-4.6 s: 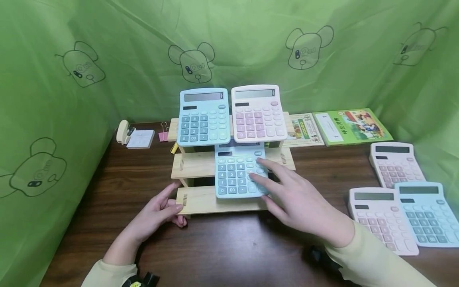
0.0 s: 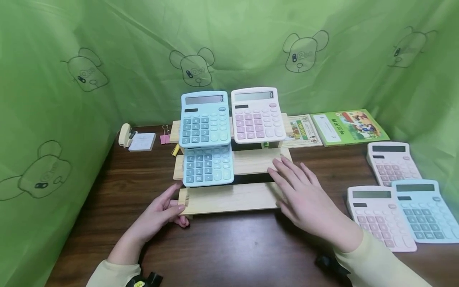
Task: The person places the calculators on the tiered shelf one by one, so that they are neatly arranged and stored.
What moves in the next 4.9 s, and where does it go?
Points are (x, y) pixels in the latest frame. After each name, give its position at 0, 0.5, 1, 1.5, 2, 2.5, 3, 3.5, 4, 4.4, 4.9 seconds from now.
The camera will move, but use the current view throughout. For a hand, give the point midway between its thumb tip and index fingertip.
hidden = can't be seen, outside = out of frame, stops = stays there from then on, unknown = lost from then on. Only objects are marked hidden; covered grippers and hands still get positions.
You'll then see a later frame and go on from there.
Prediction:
pale pink calculator: (380, 218) (380, 218) (380, 218) (378, 218) (376, 216) (370, 213) (361, 207) (352, 195) (343, 187) (324, 179) (305, 176)
right hand: (273, 187) (307, 189) (331, 198) (363, 200) (356, 205) (348, 201) (342, 195) (333, 186) (322, 179) (307, 173) (287, 174)

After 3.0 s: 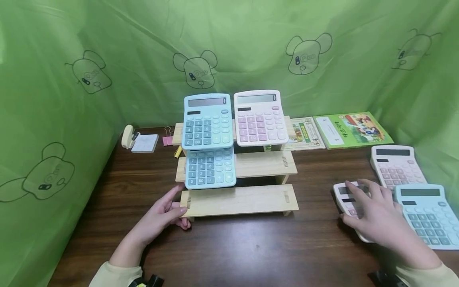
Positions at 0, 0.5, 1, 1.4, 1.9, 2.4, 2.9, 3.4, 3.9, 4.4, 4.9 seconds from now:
pale pink calculator: (365, 211) (355, 200) (347, 192) (327, 183) (308, 180) (298, 178) (287, 178) (272, 176) (264, 174) (262, 170) (262, 167)
right hand: (345, 198) (336, 189) (325, 182) (310, 177) (290, 177) (277, 177) (264, 183) (256, 195) (258, 190) (260, 187) (262, 184)

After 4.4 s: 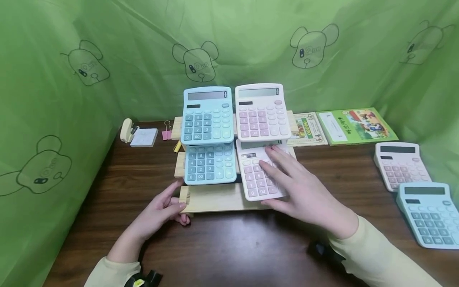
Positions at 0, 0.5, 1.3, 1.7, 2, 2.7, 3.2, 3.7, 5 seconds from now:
pale pink calculator: (264, 169) (263, 168) (263, 166) (262, 165) (262, 165) (262, 164) (262, 161) stops
right hand: (261, 184) (263, 181) (265, 180) (266, 180) (263, 188) (260, 196) (259, 191) (260, 189) (271, 188)

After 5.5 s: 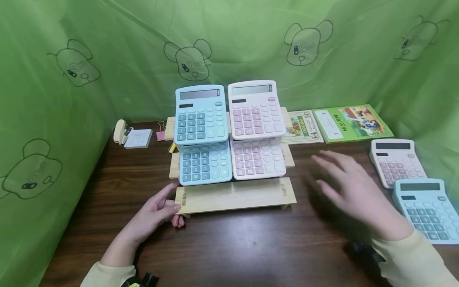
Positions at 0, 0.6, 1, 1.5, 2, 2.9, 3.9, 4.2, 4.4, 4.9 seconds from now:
light blue calculator: (428, 210) (428, 210) (425, 209) (425, 210) (407, 198) (348, 200) (316, 205) (315, 207) (313, 206) (294, 209)
right hand: (315, 171) (367, 162) (404, 170) (413, 185) (393, 168) (321, 175) (295, 198) (292, 203) (289, 206) (279, 207)

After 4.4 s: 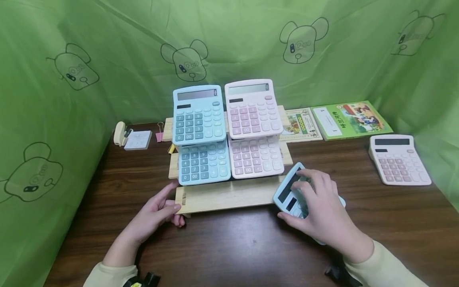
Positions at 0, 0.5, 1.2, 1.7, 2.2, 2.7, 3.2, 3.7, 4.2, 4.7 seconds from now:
light blue calculator: (308, 203) (289, 206) (272, 207) (262, 206) (247, 205) (241, 203) (235, 204) (226, 202) (220, 201) (217, 202)
right hand: (288, 204) (278, 205) (271, 216) (263, 225) (254, 221) (246, 222) (246, 221) (237, 221) (232, 220) (228, 219)

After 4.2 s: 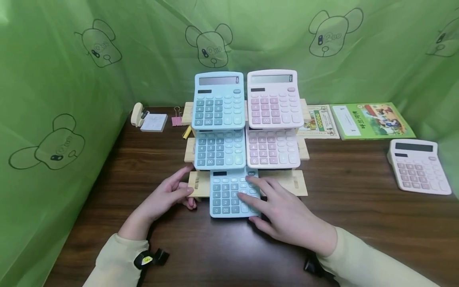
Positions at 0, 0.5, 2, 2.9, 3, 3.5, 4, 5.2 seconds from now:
light blue calculator: (235, 190) (232, 190) (221, 188) (220, 191) stops
right hand: (244, 209) (241, 208) (229, 205) (229, 209) (229, 209) (231, 210) (252, 212) (319, 171)

